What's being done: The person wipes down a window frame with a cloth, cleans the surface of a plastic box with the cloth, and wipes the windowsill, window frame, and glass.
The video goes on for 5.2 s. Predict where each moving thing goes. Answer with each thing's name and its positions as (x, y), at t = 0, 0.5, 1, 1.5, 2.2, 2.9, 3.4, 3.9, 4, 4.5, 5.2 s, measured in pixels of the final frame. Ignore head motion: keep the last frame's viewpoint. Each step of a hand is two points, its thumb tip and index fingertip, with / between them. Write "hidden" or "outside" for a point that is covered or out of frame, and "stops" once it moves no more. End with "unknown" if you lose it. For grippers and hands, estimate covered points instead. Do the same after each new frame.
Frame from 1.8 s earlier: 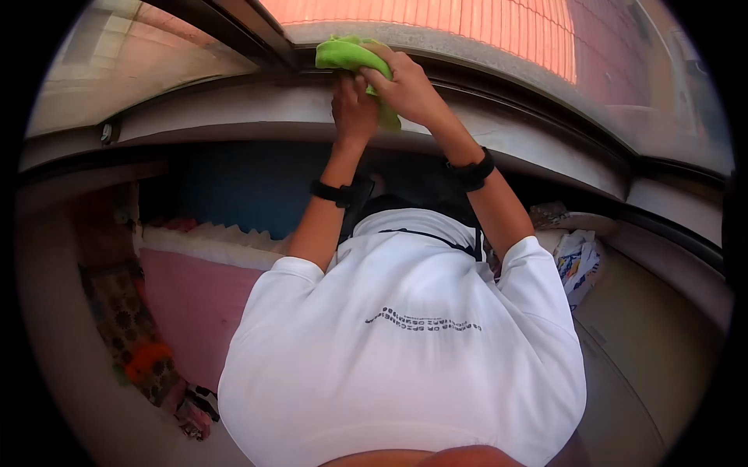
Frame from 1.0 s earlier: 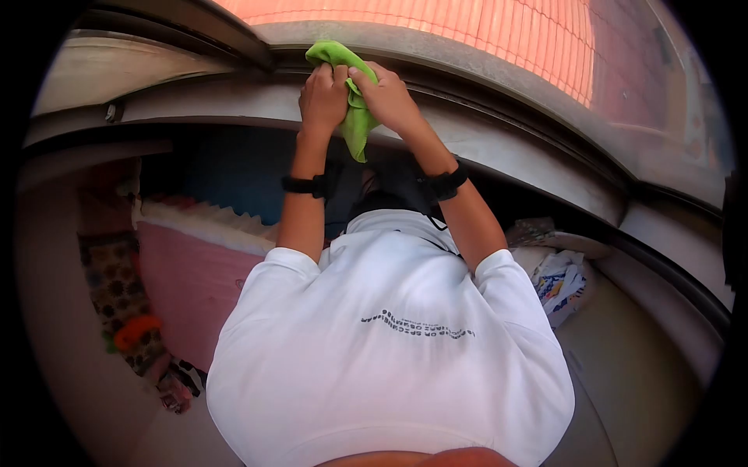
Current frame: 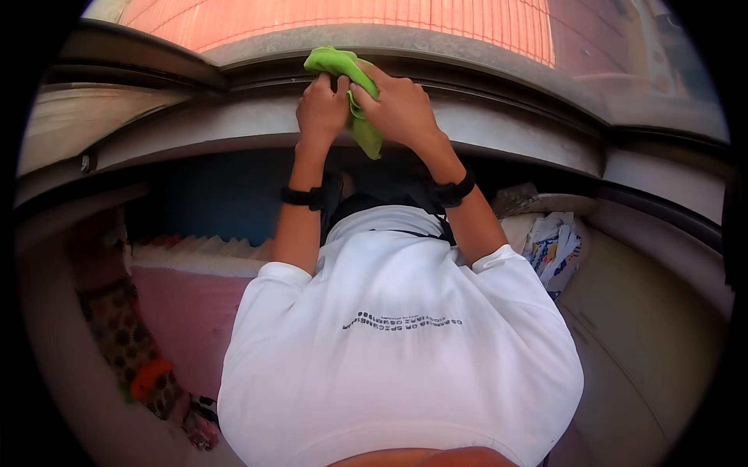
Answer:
green cleaning cloth: (351, 82) (561, 131) (551, 120) (489, 82) (451, 47) (573, 8) hidden hidden hidden hidden hidden
left hand: (355, 73)/(344, 77) (565, 124)/(555, 116) (548, 131)/(550, 111) (485, 75)/(476, 57) (435, 54)/(427, 29) (515, 44)/(501, 6) unknown
right hand: (365, 89)/(368, 65) (575, 131)/(565, 118) (563, 121)/(566, 105) (496, 70)/(496, 63) (443, 46)/(456, 22) (541, 25)/(576, 14) unknown

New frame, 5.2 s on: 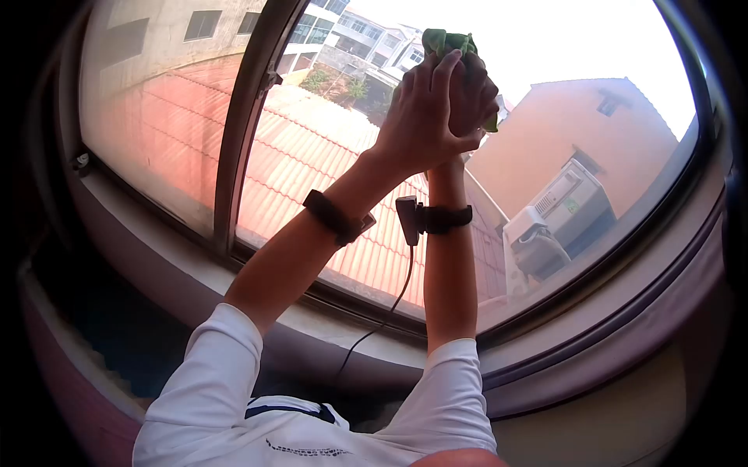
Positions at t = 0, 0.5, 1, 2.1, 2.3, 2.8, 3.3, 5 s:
green cleaning cloth: (452, 49) (369, 10) (516, 66) (322, 151) (306, 158) (486, 132) (604, 192) hidden
left hand: (475, 129)/(455, 49) (397, 94)/(374, 12) (501, 99)/(483, 48) (314, 178)/(309, 146) (306, 189)/(296, 155) (481, 110)/(501, 79) (574, 201)/(602, 195) (507, 306)/(506, 306)
right hand: (432, 75)/(454, 57) (364, 34)/(378, 11) (513, 44)/(535, 48) (310, 167)/(329, 152) (304, 183)/(308, 161) (499, 85)/(504, 68) (615, 191)/(622, 186) (522, 296)/(533, 293)

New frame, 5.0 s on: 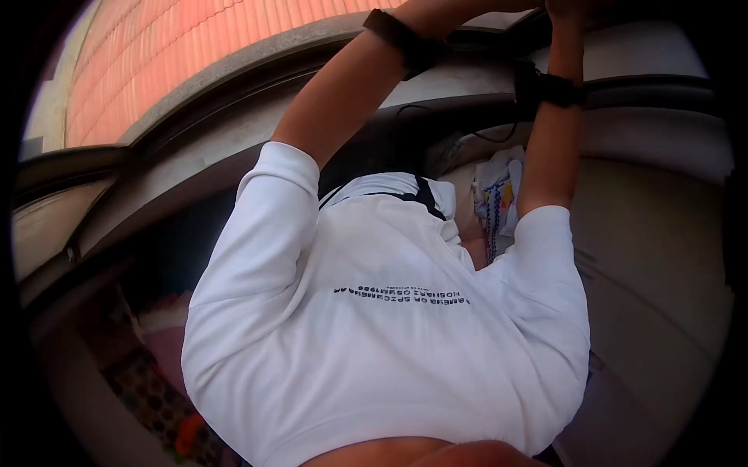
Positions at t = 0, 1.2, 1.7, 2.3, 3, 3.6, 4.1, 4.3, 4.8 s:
green cleaning cloth: hidden (441, 26) (316, 58) (342, 51) (180, 138) (269, 79) (222, 125) (202, 143) (176, 199)
left hand: outside (430, 36)/(433, 43) (315, 65)/(318, 64) (335, 59)/(349, 63) (174, 156)/(175, 137) (252, 76)/(278, 67) (208, 119)/(228, 121) (191, 143)/(210, 142) (169, 198)/(181, 188)
right hand: outside (459, 17)/(450, 9) (332, 48)/(325, 46) (354, 41)/(361, 39) (183, 135)/(187, 121) (252, 74)/(282, 48) (208, 119)/(225, 98) (192, 144)/(201, 117) (170, 205)/(173, 181)

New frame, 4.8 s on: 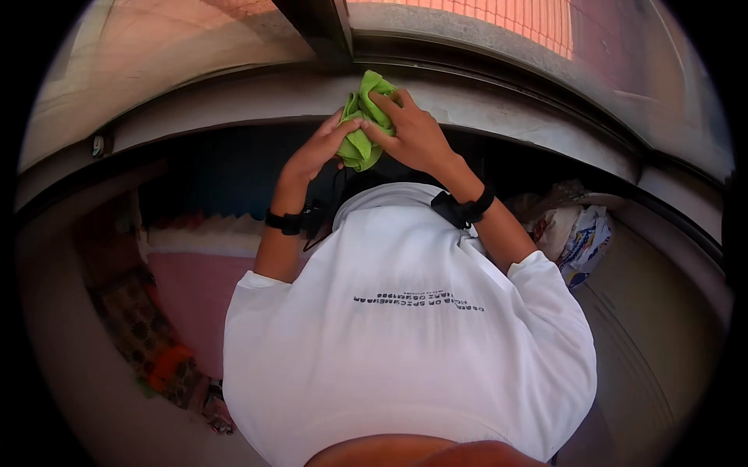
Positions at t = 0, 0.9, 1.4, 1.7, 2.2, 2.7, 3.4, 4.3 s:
green cleaning cloth: (367, 120) (563, 164) (480, 137) (397, 126) (493, 136) (454, 114) (444, 121) (504, 112)
left hand: (357, 115)/(367, 108) (561, 180)/(554, 158) (465, 136)/(464, 136) (395, 131)/(384, 110) (475, 179)/(489, 153) (403, 153)/(413, 116) (418, 170)/(423, 143) outside
right hand: (367, 126)/(372, 96) (577, 150)/(577, 144) (474, 119)/(490, 105) (401, 120)/(412, 96) (493, 134)/(507, 116) (413, 127)/(423, 100) (410, 130)/(416, 108) (467, 143)/(479, 118)

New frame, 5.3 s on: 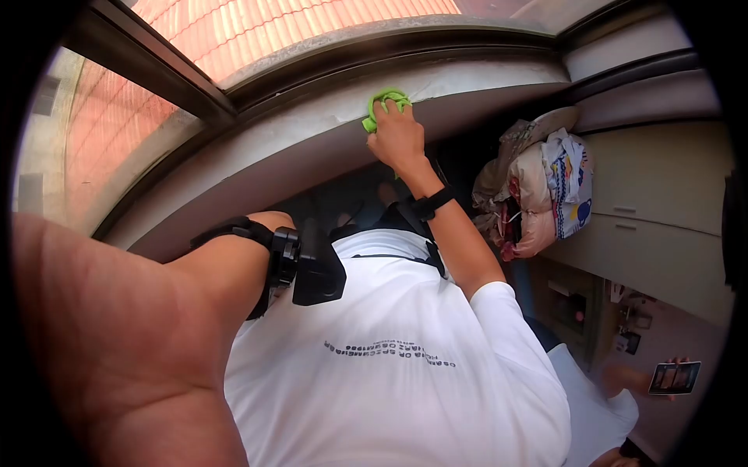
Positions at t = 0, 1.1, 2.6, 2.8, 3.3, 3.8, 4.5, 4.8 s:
green cleaning cloth: (385, 107) (472, 86) (427, 15) outside (438, 16) (438, 13) (304, 33) (337, 11)
right hand: (379, 129)/(381, 103) (470, 90)/(476, 75) (416, 14)/outside outside (422, 17)/(430, 3) (424, 5)/outside (319, 53)/(338, 9) (351, 45)/(357, 2)

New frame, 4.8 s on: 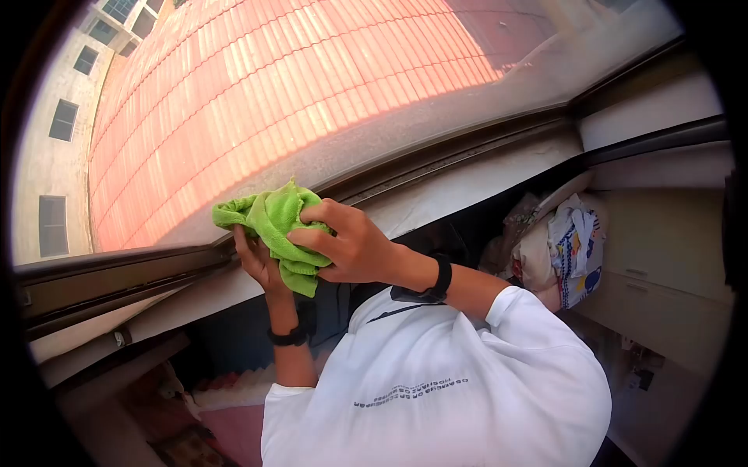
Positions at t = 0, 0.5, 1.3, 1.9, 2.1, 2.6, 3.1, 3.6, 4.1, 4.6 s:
green cleaning cloth: (280, 228) (490, 108) (443, 137) (401, 131) (304, 190) (526, 93) (565, 88) (302, 195) (364, 224) (465, 177)
left hand: (264, 236)/(239, 213) (485, 108)/(457, 71) (409, 141)/(386, 145) (370, 180)/(371, 181) (285, 215)/(295, 201) (510, 114)/(496, 106) (554, 100)/(539, 109) (273, 218)/(279, 188) (374, 246)/(359, 220) (477, 205)/(456, 176)
right hand: (307, 254)/(294, 229) (526, 111)/(539, 110) (470, 152)/(478, 135) (422, 161)/(438, 122) (345, 214)/(323, 187) (514, 100)/(542, 78) (553, 84)/(582, 75) (351, 209)/(331, 197) (403, 219)/(402, 212) (477, 157)/(481, 136)

